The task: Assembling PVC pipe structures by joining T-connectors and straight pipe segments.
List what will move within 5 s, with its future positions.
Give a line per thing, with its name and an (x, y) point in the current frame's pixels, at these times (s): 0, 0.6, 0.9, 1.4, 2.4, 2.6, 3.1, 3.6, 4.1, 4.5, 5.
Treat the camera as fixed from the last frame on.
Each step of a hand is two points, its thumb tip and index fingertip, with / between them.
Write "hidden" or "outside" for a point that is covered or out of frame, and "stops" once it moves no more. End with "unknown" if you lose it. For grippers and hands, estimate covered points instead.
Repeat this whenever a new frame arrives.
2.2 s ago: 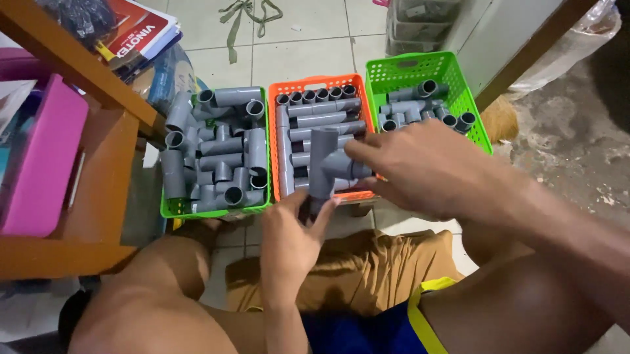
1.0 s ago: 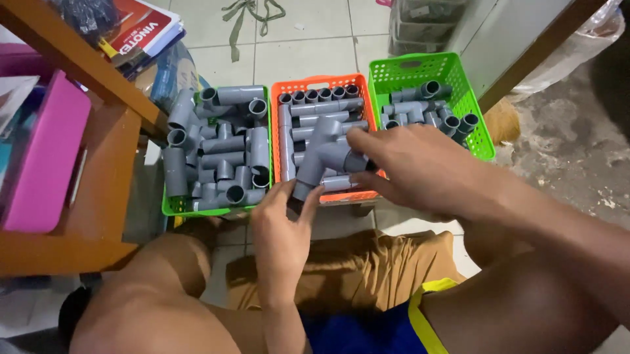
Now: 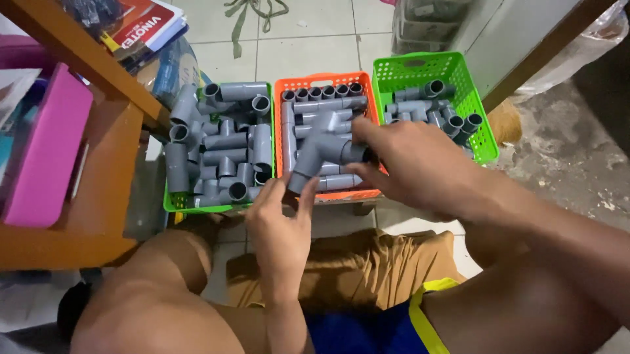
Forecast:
gray PVC T-connector: (320, 145) (335, 220) (298, 143) (346, 208) (367, 278) (335, 249) (268, 134) (318, 158) (321, 163) (291, 171) (318, 211)
short gray PVC pipe: (297, 186) (287, 201) (285, 189) (308, 215) (318, 267) (288, 228) (275, 187) (276, 192) (273, 196) (252, 213) (286, 237)
short gray PVC pipe: (357, 152) (368, 175) (347, 142) (370, 188) (383, 232) (367, 195) (369, 100) (374, 116) (372, 121) (327, 139) (343, 196)
left hand: (319, 183)/(295, 169) (265, 212)/(302, 192) (268, 183)/(289, 169) (331, 230)/(315, 204) (326, 301)/(325, 265) (270, 241)/(283, 215) (265, 187)/(265, 189) (290, 197)/(273, 189) (281, 203)/(272, 181) (252, 216)/(250, 190) (299, 252)/(317, 220)
right hand: (353, 171)/(363, 147) (372, 184)/(362, 181) (343, 142)/(354, 140) (363, 209)/(349, 187) (385, 247)/(385, 249) (373, 210)/(357, 203) (374, 123)/(388, 78) (387, 133)/(363, 102) (378, 130)/(354, 112) (334, 133)/(306, 142) (336, 188)/(313, 206)

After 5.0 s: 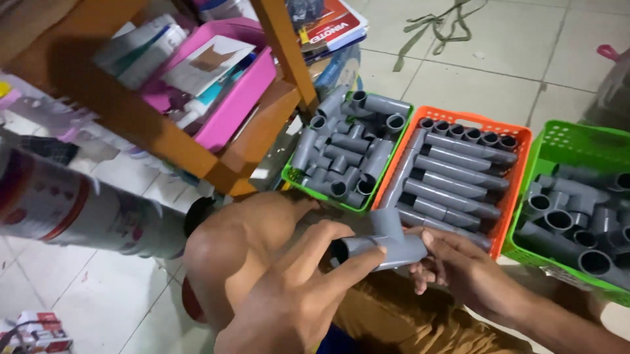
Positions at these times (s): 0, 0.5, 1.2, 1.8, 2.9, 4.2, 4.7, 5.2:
gray PVC T-connector: (390, 246) (414, 220) (449, 193) (379, 195) (413, 247) (406, 257) (448, 178) (427, 203)
short gray PVC pipe: (346, 252) (287, 249) (348, 184) (335, 195) (368, 221) (375, 222) (365, 201) (367, 203)
short gray PVC pipe: (425, 246) (454, 235) (516, 219) (429, 207) (468, 223) (448, 244) (483, 220) (454, 253)
left hand: (351, 271)/(380, 255) (266, 271)/(280, 241) (334, 194)/(341, 172) (327, 196)/(345, 177) (366, 204)/(386, 222) (361, 203)/(389, 223) (346, 194)/(360, 196) (360, 201)/(370, 197)
right hand: (422, 235)/(391, 239) (455, 230)/(417, 228) (525, 223)/(519, 210) (414, 219)/(423, 194) (488, 231)/(463, 201) (442, 259)/(421, 216) (473, 230)/(459, 219) (441, 257)/(448, 284)

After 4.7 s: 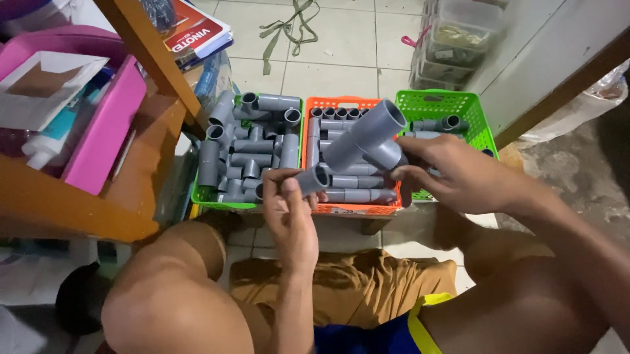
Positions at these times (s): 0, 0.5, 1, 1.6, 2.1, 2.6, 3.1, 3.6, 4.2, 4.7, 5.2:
gray PVC T-connector: (367, 139) (361, 163) (367, 158) (364, 158) (363, 160) (351, 165) (351, 184) (370, 263) (328, 174) (310, 164) (366, 224)
short gray PVC pipe: (309, 181) (310, 184) (320, 185) (316, 187) (318, 191) (326, 195) (331, 215) (328, 235) (310, 202) (287, 201) (324, 223)
short gray PVC pipe: (403, 162) (396, 193) (395, 198) (394, 190) (393, 188) (389, 185) (381, 195) (396, 216) (371, 182) (352, 182) (382, 192)
left hand: (291, 180)/(301, 180) (304, 183)/(309, 178) (312, 186)/(324, 178) (323, 184)/(325, 167) (325, 190)/(327, 167) (350, 187)/(333, 175) (360, 218)/(328, 193) (317, 222)/(357, 219) (285, 192)/(329, 202) (283, 187)/(290, 178) (355, 219)/(349, 198)
right hand: (400, 172)/(385, 169) (390, 200)/(399, 221) (393, 200)/(401, 222) (391, 191)/(388, 204) (388, 193)/(389, 203) (390, 201)/(396, 193) (384, 207)/(389, 195) (403, 235)/(373, 215) (370, 184)/(364, 174) (343, 195)/(356, 176) (376, 199)/(365, 186)

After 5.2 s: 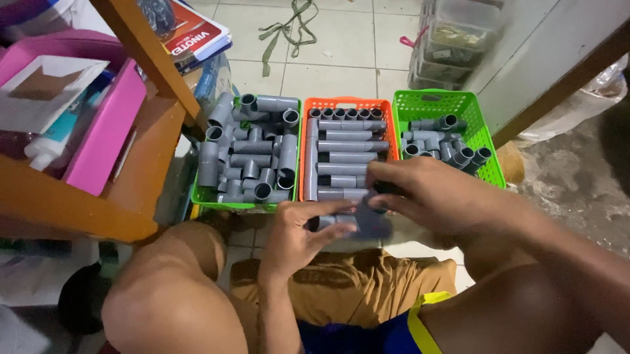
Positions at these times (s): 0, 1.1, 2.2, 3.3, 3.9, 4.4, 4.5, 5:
gray PVC T-connector: (365, 223) (361, 249) (381, 182) (417, 127) (404, 138) (364, 51) (361, 37) (364, 74)
short gray PVC pipe: (324, 223) (313, 225) (333, 188) (359, 110) (357, 133) (316, 81) (323, 68) (310, 87)
short gray PVC pipe: (381, 192) (387, 206) (404, 151) hidden hidden (401, 92) (402, 79) (438, 55)
left hand: (355, 219)/(348, 198) (291, 220)/(336, 211) (315, 196)/(335, 148) unknown
right hand: (375, 198)/(364, 186) (392, 211)/(374, 211) (408, 140)/(387, 151) (460, 98)/(440, 112) (441, 112)/(422, 123) (393, 106)/(410, 79) (397, 103)/(411, 76) (449, 72)/(454, 36)

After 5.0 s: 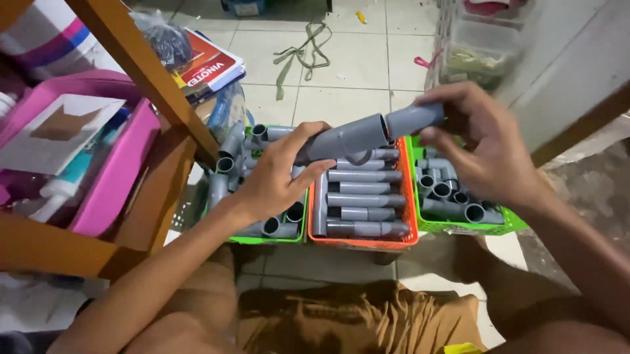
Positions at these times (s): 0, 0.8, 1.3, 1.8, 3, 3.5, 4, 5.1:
gray PVC T-connector: (351, 139) (349, 168) (393, 128) (353, 168) (335, 191) (331, 179) (332, 213) (311, 201)
short gray PVC pipe: (306, 152) (311, 177) (277, 169) (303, 188) (307, 221) (304, 203) (303, 223) (290, 233)
short gray PVC pipe: (414, 119) (394, 160) (416, 162) (372, 204) (373, 218) (367, 209) (370, 179) (357, 203)
left hand: (329, 166)/(331, 137) (338, 190)/(336, 154) (280, 190)/(278, 164) (306, 207)/(306, 180) (323, 231)/(316, 192) (315, 210)/(311, 189) (301, 228)/(327, 205) (286, 208)/(307, 248)
right hand: (426, 133)/(426, 104) (390, 201)/(374, 136) (407, 157)/(397, 153) (370, 192)/(345, 175) (354, 225)/(335, 182) (367, 221)/(348, 206) (379, 199)/(362, 174) (366, 221)/(355, 212)

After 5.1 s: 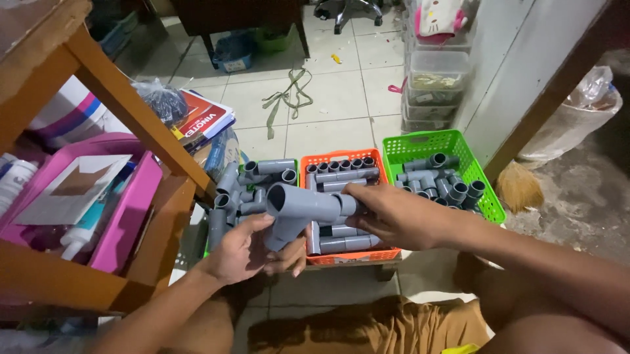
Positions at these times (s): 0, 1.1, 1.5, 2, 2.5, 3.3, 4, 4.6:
gray PVC T-connector: (298, 206) (297, 186) (298, 197) (314, 210) (330, 161) (322, 218) (298, 160) (338, 132)
short gray PVC pipe: (277, 239) (282, 222) (286, 238) (299, 248) (268, 195) (286, 226) (260, 182) (304, 173)
short gray PVC pipe: (345, 205) (348, 201) (348, 208) (358, 216) (372, 174) (359, 210) (354, 143) (375, 163)
left hand: (272, 215)/(294, 253) (271, 197)/(283, 239) (279, 207)/(298, 240) (306, 231)/(322, 236) (279, 213)/(277, 185) (293, 238)/(315, 199) (280, 186)/(277, 157) (328, 173)/(310, 142)
right hand: (355, 222)/(343, 214) (356, 220)/(345, 214) (354, 226)/(344, 218) (349, 230)/(338, 214) (367, 193)/(357, 174) (359, 223)/(355, 217) (362, 162)/(359, 137) (350, 180)/(366, 174)

